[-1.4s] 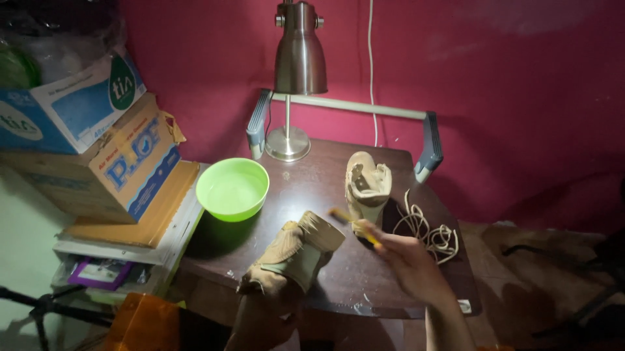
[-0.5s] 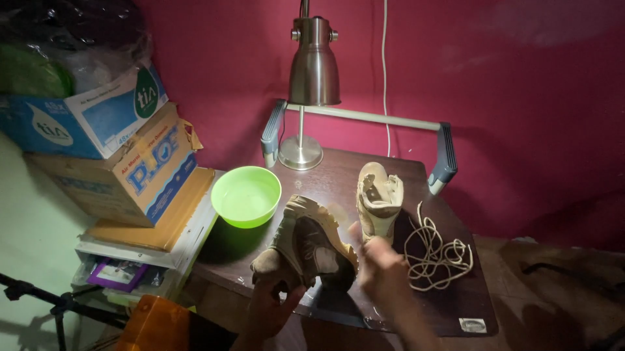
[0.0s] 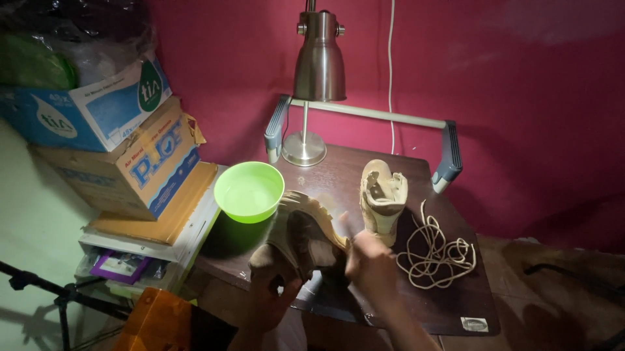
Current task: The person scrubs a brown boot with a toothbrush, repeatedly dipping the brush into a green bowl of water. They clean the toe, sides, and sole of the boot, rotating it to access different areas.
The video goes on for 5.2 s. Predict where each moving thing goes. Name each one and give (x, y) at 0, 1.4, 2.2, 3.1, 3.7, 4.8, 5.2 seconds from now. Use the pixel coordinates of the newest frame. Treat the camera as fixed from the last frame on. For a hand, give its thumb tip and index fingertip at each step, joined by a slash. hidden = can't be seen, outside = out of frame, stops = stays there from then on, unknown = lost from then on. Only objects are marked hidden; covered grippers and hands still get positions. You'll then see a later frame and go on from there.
brown boot: (298, 239) (292, 257) (284, 255) (276, 259) (273, 257) (278, 259) (291, 260)
yellow toothbrush: (346, 226) (356, 237) (351, 236) (358, 259) (337, 258) (343, 244) (343, 232)
left hand: (298, 278)/(295, 284) (290, 297)/(291, 288) (282, 304)/(276, 298) (285, 297)/(279, 283) (275, 280)/(278, 273) (275, 283)/(264, 265) (279, 287)/(279, 266)
right hand: (358, 249)/(352, 244) (373, 281)/(360, 241) (356, 274)/(353, 257) (368, 296)/(360, 261) (358, 289)/(345, 262) (349, 265)/(353, 235) (338, 255)/(340, 242)

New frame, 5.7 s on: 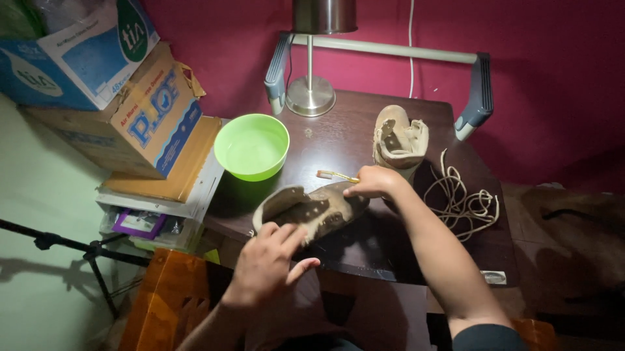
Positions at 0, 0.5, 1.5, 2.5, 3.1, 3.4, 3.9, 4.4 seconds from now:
brown boot: (308, 213) (311, 206) (316, 213) (295, 217) (284, 219) stops
yellow toothbrush: (340, 176) (353, 206) (353, 206) (266, 134) (266, 144) (269, 138) (279, 135) (278, 143)
left hand: (315, 261)/(307, 230) (302, 231)/(291, 231) (283, 229)/(287, 217) (290, 246)/(297, 231) (305, 258)/(310, 208) (309, 249)/(313, 212) (330, 231)/(298, 203) (329, 234)/(297, 215)
right hand: (343, 194)/(367, 197) (353, 226)/(358, 190) (353, 245)/(355, 207) (301, 146)/(281, 134) (286, 143)/(288, 148) (294, 141)/(289, 142) (298, 144)/(285, 136) (298, 151)/(284, 140)

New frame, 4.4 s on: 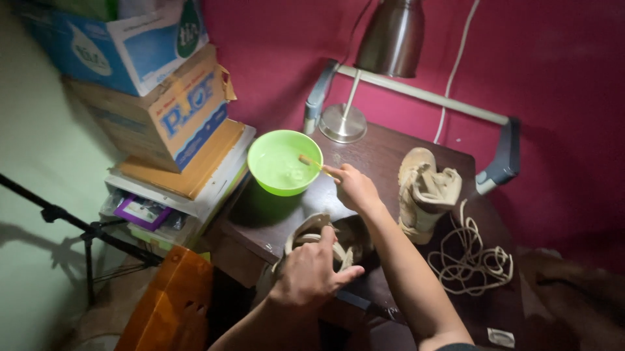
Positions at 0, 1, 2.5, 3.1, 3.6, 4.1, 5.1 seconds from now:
brown boot: (322, 244) (349, 233) (337, 262) (333, 267) (337, 265) (338, 256) (340, 251)
yellow toothbrush: (318, 167) (413, 255) (397, 227) (374, 237) (383, 237) (389, 233) (381, 226)
left hand: (363, 270)/(332, 244) (348, 247)/(359, 208) (370, 326)/(390, 299) (374, 313)/(381, 315) (374, 311)/(378, 319) (364, 319)/(371, 304) (357, 306)/(368, 300)
right hand: (336, 179)/(323, 165) (408, 272)/(416, 247) (413, 274)/(395, 233) (406, 272)/(383, 232) (411, 275)/(392, 235) (407, 273)/(396, 240) (401, 263)/(382, 229)

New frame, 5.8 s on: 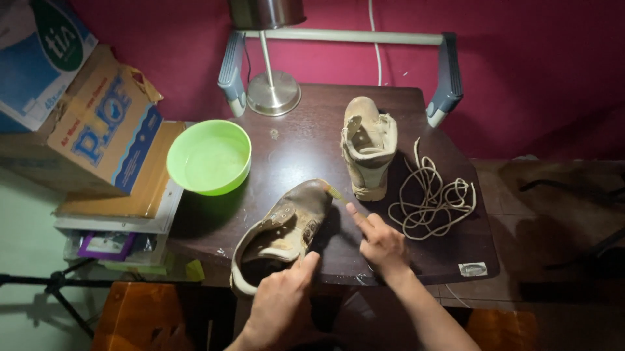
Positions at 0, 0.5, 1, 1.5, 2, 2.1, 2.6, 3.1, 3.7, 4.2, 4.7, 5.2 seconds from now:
brown boot: (283, 234) (277, 225) (262, 223) (253, 225) (244, 239) (244, 240) (243, 238) (244, 238) (242, 243) (254, 259) (256, 255) (261, 254)
yellow toothbrush: (342, 200) (345, 198) (332, 197) (330, 190) (322, 200) (313, 208) (311, 218) (314, 220) (310, 212) (314, 205) (312, 198) (326, 198)
left hand: (316, 303)/(314, 268) (291, 262)/(291, 259) (254, 254)/(252, 252) (233, 243)/(229, 237) (265, 274)/(263, 266) (274, 282)/(265, 277) (270, 285)/(262, 275) (263, 274)/(256, 276) (291, 292)/(271, 273) (305, 282)/(311, 289) (305, 281)/(311, 289) (309, 279)/(316, 289)
right hand: (371, 242)/(344, 211) (375, 235)/(347, 207) (362, 235)/(339, 212) (361, 217)/(335, 205) (345, 239)/(328, 206) (339, 246)/(322, 211) (341, 262)/(322, 224) (340, 263)/(322, 228) (330, 248)/(309, 217) (338, 250)/(312, 213) (339, 232)/(309, 205) (351, 241)/(325, 206)

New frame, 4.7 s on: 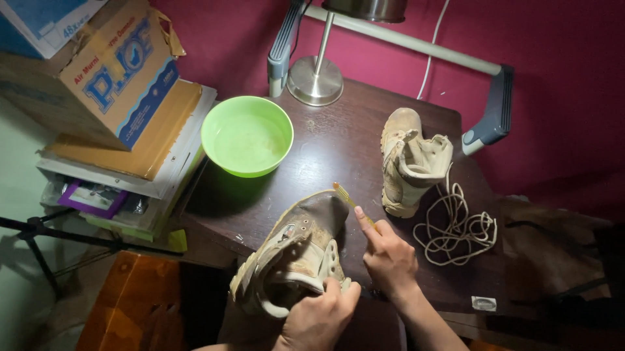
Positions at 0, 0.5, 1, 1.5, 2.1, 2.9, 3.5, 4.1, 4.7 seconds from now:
brown boot: (291, 253) (297, 254) (299, 255) (301, 259) (302, 265) stops
yellow toothbrush: (353, 205) (367, 208) (375, 211) (374, 214) (365, 227) (338, 237) (355, 230) (365, 226) (386, 220)
left hand: (340, 291)/(346, 301) (345, 290)/(350, 301) (348, 291)/(351, 298) (347, 295)/(352, 304) (350, 305)/(354, 312) (362, 321)/(364, 309) (361, 309)/(370, 292) unknown
right hand: (375, 245)/(350, 212) (384, 256)/(365, 216) (384, 254)/(373, 219) (385, 257)/(374, 222) (387, 269)/(375, 229) (357, 282)/(353, 233) (379, 277)/(362, 233) (384, 281)/(365, 232) (394, 267)/(383, 232)

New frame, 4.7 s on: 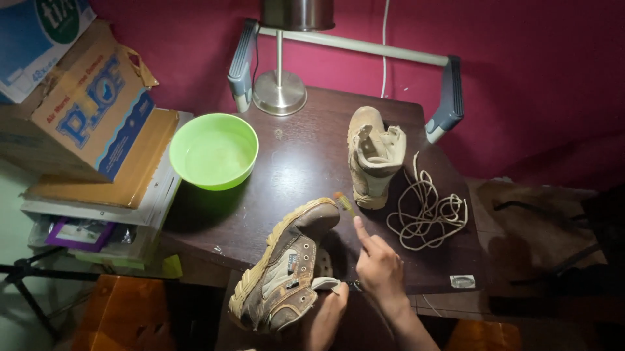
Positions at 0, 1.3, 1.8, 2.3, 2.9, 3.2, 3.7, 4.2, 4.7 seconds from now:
brown boot: (283, 268) (268, 257) (266, 259) (264, 262) (277, 238) (274, 244) (272, 241) (270, 237) (269, 235)
yellow toothbrush: (352, 213) (363, 241) (353, 233) (374, 229) (383, 236) (325, 250) (325, 243) (329, 235) (334, 229)
left hand: (332, 290)/(336, 301) (273, 301)/(308, 288) unknown
right hand: (365, 256)/(350, 224) (362, 266)/(366, 236) (362, 255)/(357, 234) (377, 255)/(377, 232) (396, 263)/(390, 237) (359, 286)/(335, 248) (358, 278)/(332, 243) (359, 282)/(331, 242) (361, 269)/(341, 233)

